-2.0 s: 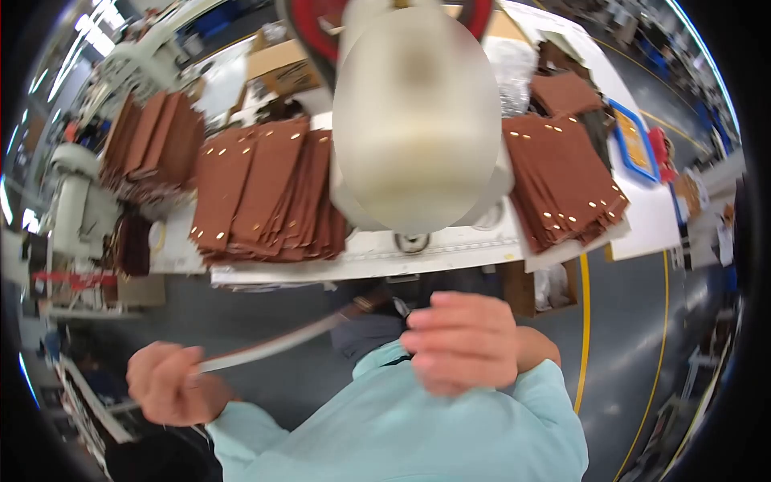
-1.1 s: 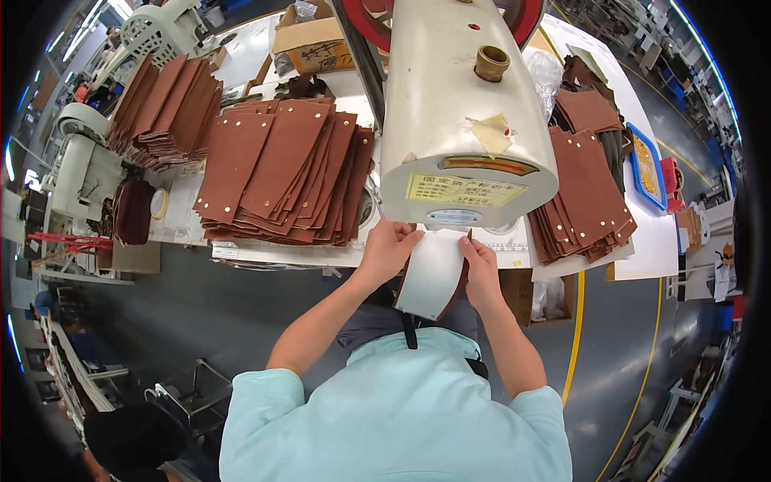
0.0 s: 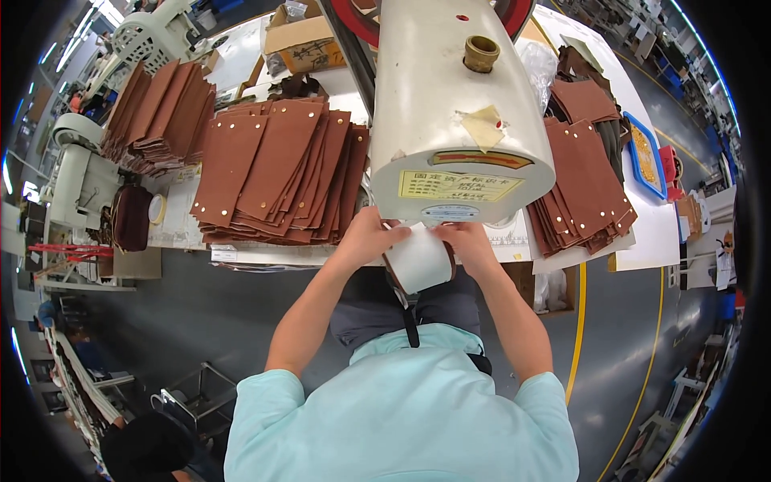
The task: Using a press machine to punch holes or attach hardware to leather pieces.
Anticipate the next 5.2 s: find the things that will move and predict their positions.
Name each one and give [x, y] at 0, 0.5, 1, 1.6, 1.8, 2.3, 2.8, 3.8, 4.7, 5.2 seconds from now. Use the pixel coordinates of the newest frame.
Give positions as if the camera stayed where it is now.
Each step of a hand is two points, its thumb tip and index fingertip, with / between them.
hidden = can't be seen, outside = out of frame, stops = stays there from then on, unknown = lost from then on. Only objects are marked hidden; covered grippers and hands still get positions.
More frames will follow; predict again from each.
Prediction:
brown leather panel with white backing: [419, 259] [422, 261] [425, 261] [401, 276] [398, 280] [409, 269] [410, 275] [412, 261] [594, 169] [588, 169]
brown leather panel with white backing: [229, 167] [229, 167] [229, 167] [229, 167] [229, 167] [229, 167] [229, 167] [229, 167] [231, 159] [185, 226]
left hand: [402, 231]/[404, 219] [412, 226]/[411, 210] [411, 228]/[411, 209] [344, 296]/[345, 266] [367, 276]/[374, 253] [414, 237]/[421, 216] [392, 264]/[388, 244] [396, 233]/[397, 231] [221, 215]/[218, 201] [102, 268]/[93, 254]
right hand: [432, 227]/[431, 217] [429, 227]/[428, 212] [435, 237]/[435, 225] [444, 231]/[441, 215] [428, 226]/[426, 203] [437, 229]/[434, 210] [438, 255]/[436, 247] [432, 232]/[430, 220] [589, 178]/[601, 158] [587, 169]/[591, 160]

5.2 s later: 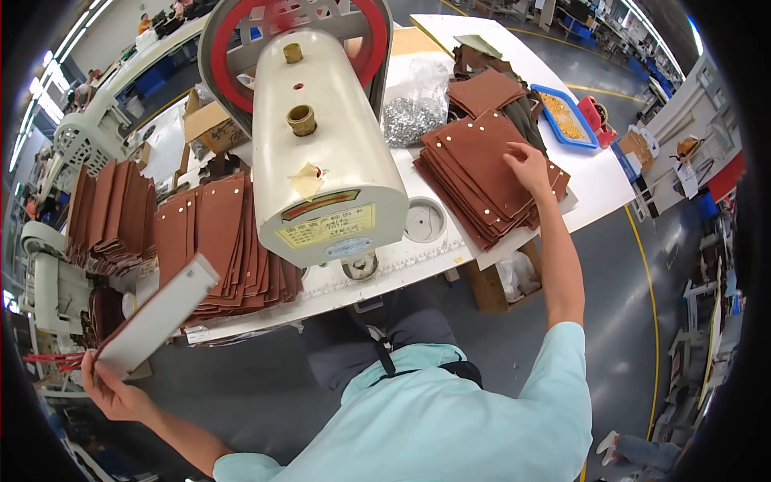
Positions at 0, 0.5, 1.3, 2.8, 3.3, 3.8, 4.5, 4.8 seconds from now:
brown leather panel with white backing: [508, 154] [514, 153] [486, 162] stops
brown leather panel with white backing: [157, 316] [281, 360] [375, 315] [370, 298] [374, 295] [367, 308] [359, 313] [364, 303]
left hand: [96, 364]/[85, 353] [237, 373]/[222, 363] [358, 297]/[354, 286] [349, 276]/[349, 262] [355, 266]/[350, 248] [326, 295]/[316, 270] [351, 296]/[352, 271] [357, 277]/[357, 260]
right hand: [506, 155]/[509, 145] [496, 147]/[496, 144] [394, 288]/[390, 287] [367, 264]/[364, 248] [372, 261]/[368, 247] [418, 304]/[417, 295] [371, 260]/[365, 243] [373, 260]/[367, 240]

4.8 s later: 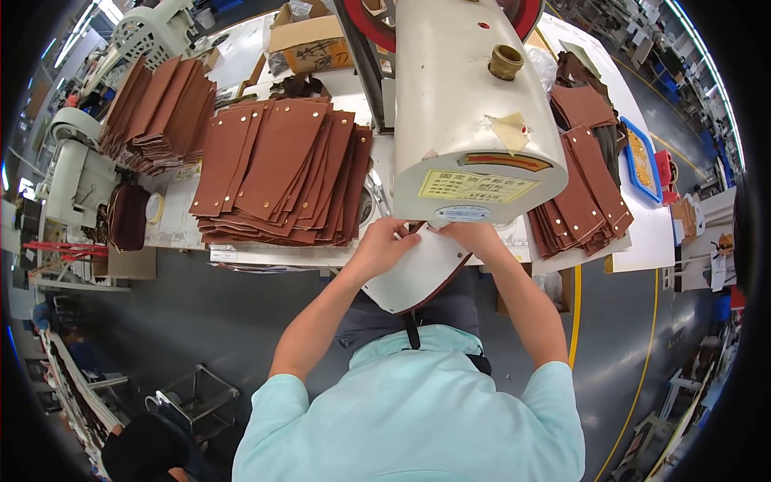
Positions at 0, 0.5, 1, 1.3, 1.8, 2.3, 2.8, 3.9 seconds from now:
brown leather panel with white backing: [416, 269] [419, 271] [428, 260] [432, 265] [425, 282] [664, 157] [600, 178] [600, 178]
brown leather panel with white backing: [282, 158] [282, 158] [282, 158] [282, 158] [282, 158] [282, 158] [288, 151] [431, 287]
left hand: [416, 240]/[420, 222] [409, 257]/[400, 229] [408, 235]/[406, 223] [416, 228]/[416, 219] [385, 252]/[385, 227] [287, 205]/[273, 186] [264, 209]/[263, 198] [398, 285]/[394, 271]
right hand: [436, 227]/[435, 205] [449, 255]/[448, 250] [435, 229]/[433, 212] [438, 229]/[434, 209] [464, 299]/[465, 289] [658, 204]/[662, 181] [566, 216]/[571, 206] [435, 287]/[429, 276]

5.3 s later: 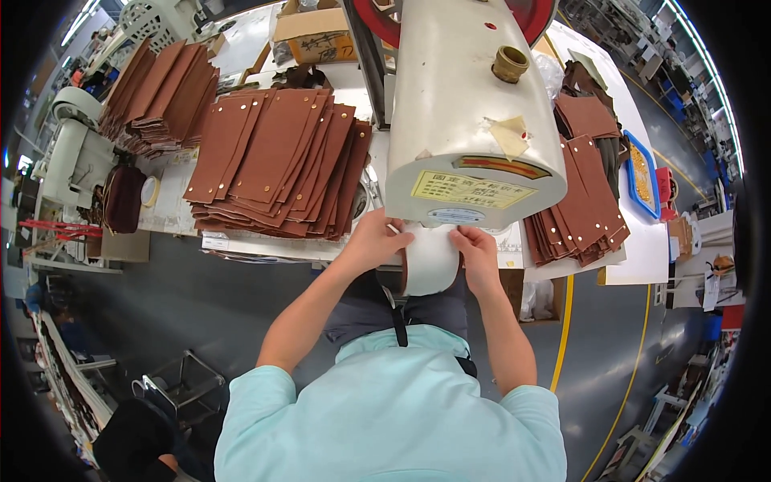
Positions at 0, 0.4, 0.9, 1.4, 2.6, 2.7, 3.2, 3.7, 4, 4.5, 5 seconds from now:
brown leather panel with white backing: [430, 258] [428, 265] [431, 264] [407, 280] [410, 267] [409, 266] [432, 276] [434, 267] [435, 268] [427, 263] [588, 228]
left hand: [407, 235]/[407, 228] [411, 232]/[410, 219] [411, 229]/[411, 217] [342, 276]/[344, 250] [410, 234]/[410, 227] [410, 233]/[408, 227] [399, 263]/[397, 243] [409, 233]/[413, 213] [411, 233]/[412, 216] [409, 232]/[411, 212] [278, 194]/[264, 177]
right hand: [453, 230]/[448, 229] [428, 228]/[429, 210] [436, 230]/[436, 213] [458, 256]/[462, 249] [430, 229]/[428, 206] [434, 231]/[432, 211] [440, 243]/[437, 238] [424, 229]/[419, 200] [424, 227]/[421, 194] [438, 255]/[434, 235] [605, 246]/[610, 240]

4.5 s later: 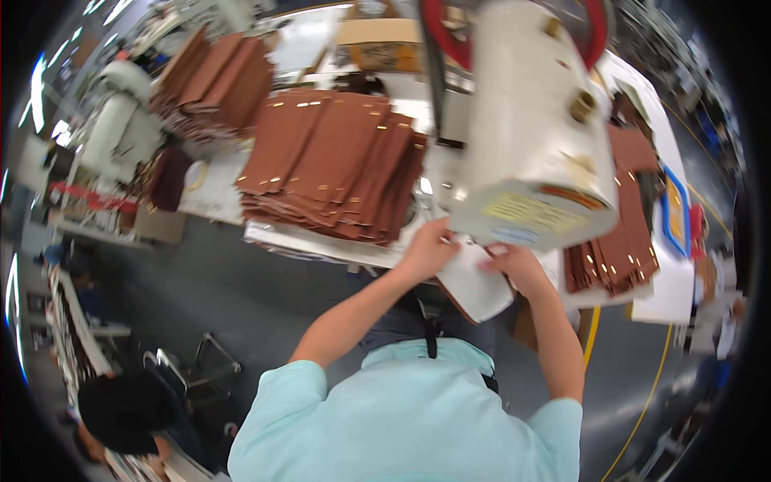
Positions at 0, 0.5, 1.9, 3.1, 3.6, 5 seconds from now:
brown leather panel with white backing: [472, 280] [625, 262] [639, 224] stops
brown leather panel with white backing: [336, 148] [339, 146] [298, 207] [472, 288] [470, 285] [471, 281]
left hand: [456, 247]/[460, 228] [333, 194]/[321, 175] [218, 219]/[219, 208] [461, 248]/[461, 239] [459, 242]/[460, 229] [448, 248]/[451, 224]
right hand: [481, 273]/[479, 253] [637, 281]/[643, 276] [575, 279]/[582, 270] [504, 258]/[492, 254] [505, 257]/[493, 255] [483, 279]/[482, 262]

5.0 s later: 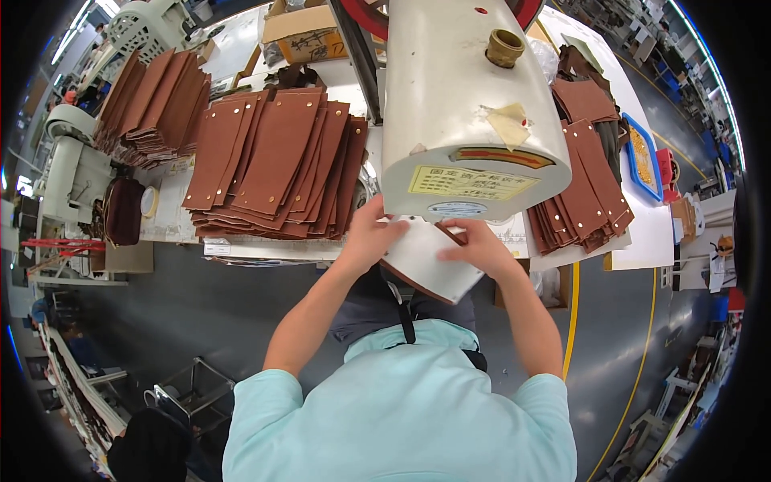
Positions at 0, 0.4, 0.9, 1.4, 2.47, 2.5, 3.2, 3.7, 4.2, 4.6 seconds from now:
brown leather panel with white backing: [431, 259] [408, 274] [415, 264] [416, 267] [419, 254] [420, 254] [529, 264] [613, 182] stops
brown leather panel with white backing: [278, 153] [278, 153] [278, 153] [278, 153] [278, 153] [278, 153] [278, 153] [286, 135] [371, 317] [412, 273]
left hand: [404, 229]/[403, 204] [349, 291]/[351, 262] [418, 236]/[417, 225] [418, 230]/[410, 235] [412, 220]/[413, 202] [412, 219]/[412, 202] [292, 201]/[283, 186] [252, 189]/[250, 177] [239, 329]/[225, 314] [386, 275]/[385, 261]
right hand: [445, 254]/[442, 238] [457, 235]/[457, 221] [427, 220]/[427, 198] [439, 223]/[438, 202] [432, 221]/[432, 208] [433, 221]/[433, 209] [552, 259]/[553, 250] [600, 168]/[609, 149] [405, 312]/[416, 279] [426, 273]/[421, 259]

